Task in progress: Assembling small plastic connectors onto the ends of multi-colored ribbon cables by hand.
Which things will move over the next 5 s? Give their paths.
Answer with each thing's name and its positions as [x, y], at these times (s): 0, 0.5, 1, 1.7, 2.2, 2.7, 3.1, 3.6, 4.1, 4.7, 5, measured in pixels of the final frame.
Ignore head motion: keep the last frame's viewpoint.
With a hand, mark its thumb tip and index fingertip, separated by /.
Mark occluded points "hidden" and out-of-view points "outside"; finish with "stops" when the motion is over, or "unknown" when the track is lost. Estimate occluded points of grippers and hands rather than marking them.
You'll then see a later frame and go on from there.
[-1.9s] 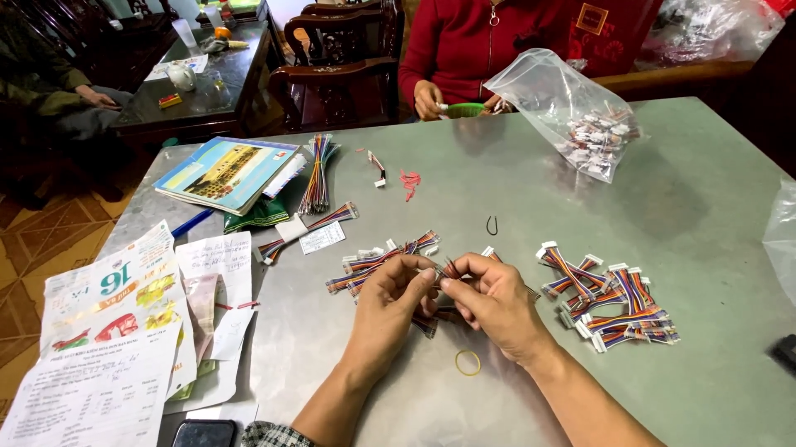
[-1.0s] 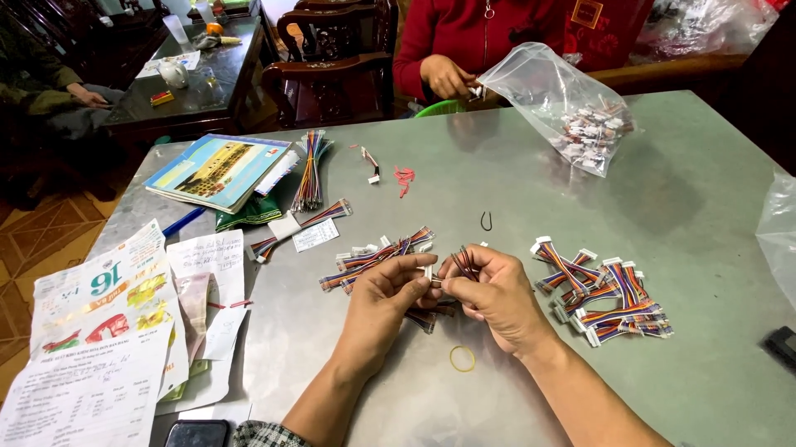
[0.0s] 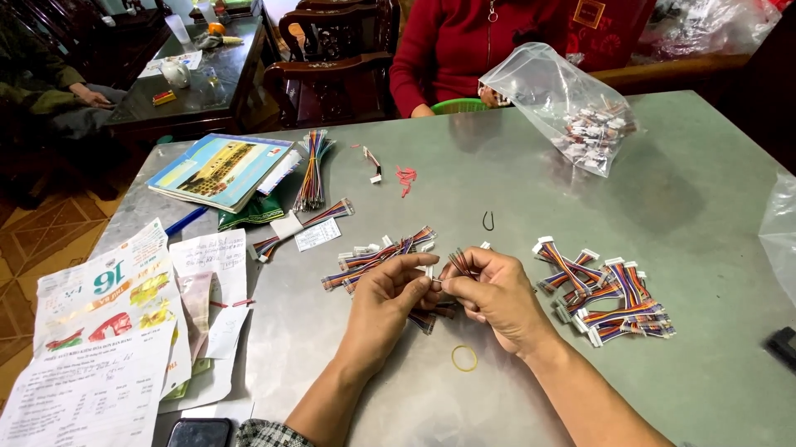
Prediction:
left hand: [428, 277]/[437, 259] [427, 279]/[438, 264] [429, 269]/[434, 274] [428, 274]/[434, 268] [431, 281]/[437, 263] [433, 283]/[441, 262] [424, 282]/[437, 265] [430, 270]/[434, 277] [430, 285]/[437, 264] [430, 282]/[440, 265] [433, 273]/[436, 282]

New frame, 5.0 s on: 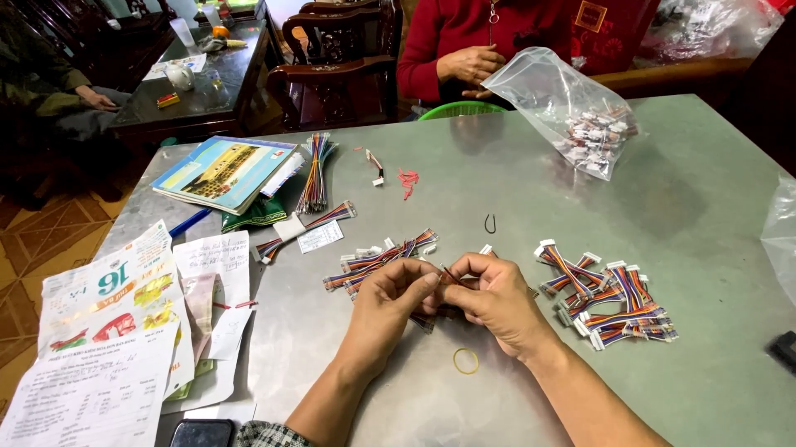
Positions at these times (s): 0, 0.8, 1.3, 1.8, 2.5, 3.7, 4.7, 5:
multi-colored ribbon cable: [453, 277] [454, 271] [452, 273] [450, 278] [453, 275] [453, 275] [459, 290] [458, 292]
left hand: [435, 275]/[438, 284] [433, 284]/[441, 264] [433, 283]/[442, 266] [434, 273]/[436, 284] [433, 282]/[443, 265] [432, 280]/[443, 273] stops
right hand: [435, 287]/[451, 290] [445, 285]/[453, 283] [443, 279]/[451, 284] [438, 289]/[450, 288] [445, 285]/[457, 286] [448, 285]/[461, 285] [449, 272]/[450, 284] [446, 276]/[446, 288]

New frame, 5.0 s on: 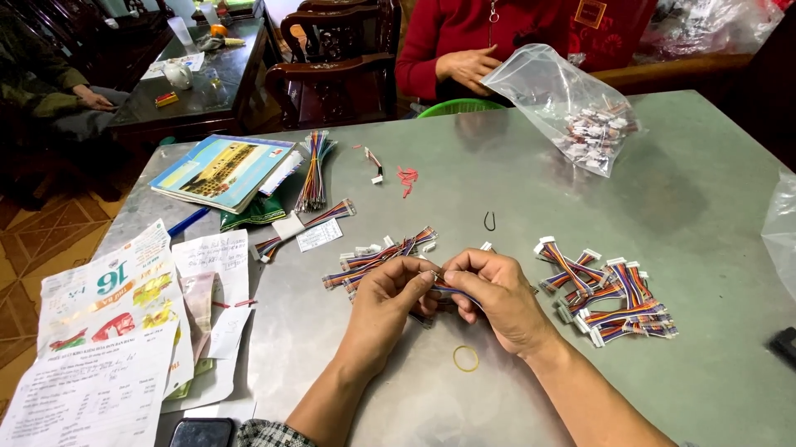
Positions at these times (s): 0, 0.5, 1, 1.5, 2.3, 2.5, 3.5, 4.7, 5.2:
multi-colored ribbon cable: [458, 291] [451, 279] [451, 273] [449, 276] [446, 285] [446, 285] [522, 258] stops
small white plastic connector: [435, 278] [435, 277] [434, 277] [433, 278] [435, 280] [435, 280] [521, 248] stops
multi-colored ribbon cable: hidden hidden hidden hidden hidden hidden [419, 300] [427, 261] [453, 264]
left hand: [431, 274]/[438, 275] [433, 272]/[435, 277] [431, 278]/[440, 269] [431, 279]/[443, 266] [433, 280]/[444, 269] [433, 281]/[445, 268] [368, 253]/[373, 236] [439, 277]/[441, 279] [439, 283]/[448, 287]
right hand: [445, 274]/[445, 286] [436, 285]/[446, 285] [449, 276]/[454, 280] [444, 280]/[450, 282] [450, 283]/[458, 288] [446, 284]/[456, 288] [442, 313]/[444, 288] [446, 274]/[449, 273] [446, 272]/[442, 264]

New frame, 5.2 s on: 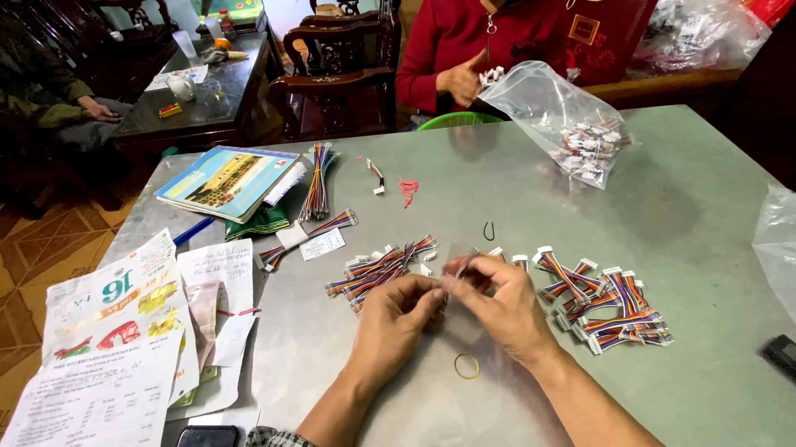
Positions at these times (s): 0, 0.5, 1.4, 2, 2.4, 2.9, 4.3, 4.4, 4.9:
left hand: [440, 292]/[449, 296] [439, 290]/[443, 303] [458, 305]/[449, 331] [449, 302]/[450, 319] [416, 298]/[435, 275] [417, 294]/[427, 297] [428, 289]/[430, 280] [432, 291]/[438, 277] [427, 285]/[433, 276]
right hand: [447, 281]/[444, 274] [450, 272]/[446, 277] [446, 279]/[454, 291] [442, 275]/[440, 287] [451, 272]/[442, 278] [448, 281]/[455, 281] [446, 287]/[456, 289] stops

